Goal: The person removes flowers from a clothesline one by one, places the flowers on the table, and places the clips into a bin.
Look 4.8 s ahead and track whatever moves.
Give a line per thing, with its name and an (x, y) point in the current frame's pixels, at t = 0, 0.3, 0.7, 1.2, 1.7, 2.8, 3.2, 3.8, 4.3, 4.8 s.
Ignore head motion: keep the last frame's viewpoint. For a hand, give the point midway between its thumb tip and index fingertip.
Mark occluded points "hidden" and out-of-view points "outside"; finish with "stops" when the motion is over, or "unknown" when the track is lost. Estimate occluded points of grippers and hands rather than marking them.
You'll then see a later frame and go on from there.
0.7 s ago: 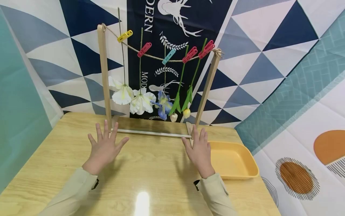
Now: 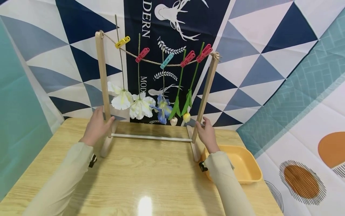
wooden clothesline rack: (153, 138) (152, 137) (151, 138) (150, 142) (149, 145) stops
white flower: (122, 98) (122, 98) (122, 98) (122, 98) (122, 98) (122, 98) (122, 98) (122, 98) (108, 108) (108, 109)
yellow clothespin: (123, 42) (123, 42) (123, 42) (123, 42) (123, 42) (123, 42) (123, 42) (123, 42) (123, 42) (112, 46)
left hand: (113, 111) (114, 110) (113, 111) (111, 113) (108, 117) (122, 92) (123, 88) stops
right hand: (205, 119) (204, 117) (204, 117) (206, 121) (204, 124) (211, 112) (187, 100) (150, 65) (131, 47) (122, 44)

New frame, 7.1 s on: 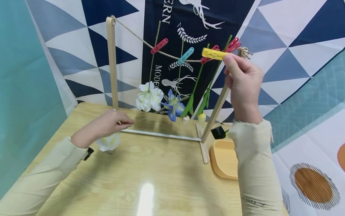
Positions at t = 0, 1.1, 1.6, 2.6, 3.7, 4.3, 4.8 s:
white flower: (109, 142) (130, 155) (128, 158) stops
white flower: (149, 97) (149, 97) (149, 97) (149, 97) (149, 97) (149, 97) (147, 104)
yellow clothespin: (215, 55) (227, 146) (220, 154) (220, 157) stops
left hand: (138, 125) (155, 154) (152, 157) (155, 150) (148, 91) (156, 90) (154, 90)
right hand: (230, 56) (242, 150) (233, 158) (237, 151) (208, 119) (181, 66) (169, 39)

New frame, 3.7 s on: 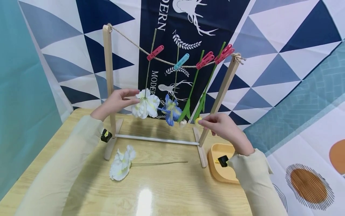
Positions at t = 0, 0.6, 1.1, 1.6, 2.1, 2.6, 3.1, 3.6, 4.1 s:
white flower: (146, 104) (146, 104) (144, 110) (143, 111) (145, 111) (143, 111) stops
left hand: (145, 96) (152, 95) (150, 96) (149, 97) (150, 96) stops
right hand: (205, 123) (177, 71) (165, 45) (162, 50) (162, 50) (163, 49) (166, 43) (166, 44) (166, 41)

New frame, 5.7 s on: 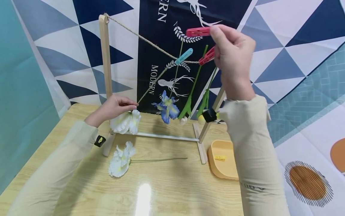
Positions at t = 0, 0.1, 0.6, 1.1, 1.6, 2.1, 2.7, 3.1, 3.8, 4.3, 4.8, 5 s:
white flower: (127, 122) (125, 124) (125, 135) (131, 148) (130, 149) (129, 146) (129, 148) (127, 150) stops
red clothespin: (199, 32) (208, 38) (251, 96) (246, 144) (236, 156) (230, 156) (227, 158) stops
left hand: (142, 107) (142, 110) (145, 124) (154, 140) (152, 144) (148, 143) (148, 145) (147, 147) (147, 145) (147, 139) (152, 119) (154, 113)
right hand: (216, 29) (226, 35) (268, 96) (260, 146) (249, 158) (241, 158) (237, 160) (240, 158) (242, 152) (238, 139) (227, 126) (224, 120)

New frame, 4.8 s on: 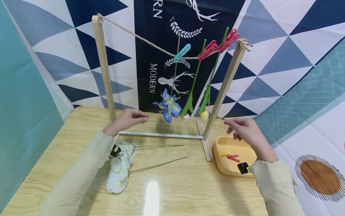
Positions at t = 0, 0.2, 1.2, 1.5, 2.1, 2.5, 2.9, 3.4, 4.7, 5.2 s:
blue iris flower: (169, 106) (169, 106) (170, 108) (175, 105) (170, 110) (164, 112) (163, 113) (154, 117) (129, 138) (128, 151)
light blue clothespin: (182, 53) (182, 53) (182, 52) (181, 54) (181, 56) (181, 58) (181, 57) (182, 54) (220, 61) (243, 118)
left hand: (154, 119) (155, 113) (172, 95) (175, 95) (177, 94) (173, 96) (172, 97) (165, 101) (152, 125) (154, 145)
right hand: (230, 122) (226, 117) (192, 45) (187, 46) (191, 47) (191, 51) (190, 50) (194, 47) (237, 58) (255, 117)

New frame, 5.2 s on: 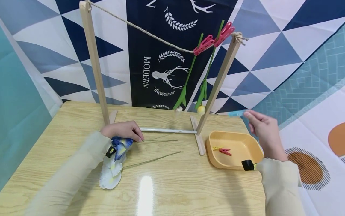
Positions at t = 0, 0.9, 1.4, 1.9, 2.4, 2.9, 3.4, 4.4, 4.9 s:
blue iris flower: (121, 147) (126, 156) (128, 158) stops
light blue clothespin: (237, 113) (220, 144) stops
left hand: (148, 140) (148, 151) (149, 152) (150, 152) (154, 144) (162, 121) (177, 93) (192, 88) (192, 84)
right hand: (248, 112) (229, 144) (227, 145) (231, 141) (243, 123) (245, 100) (230, 61) (212, 39) (213, 45)

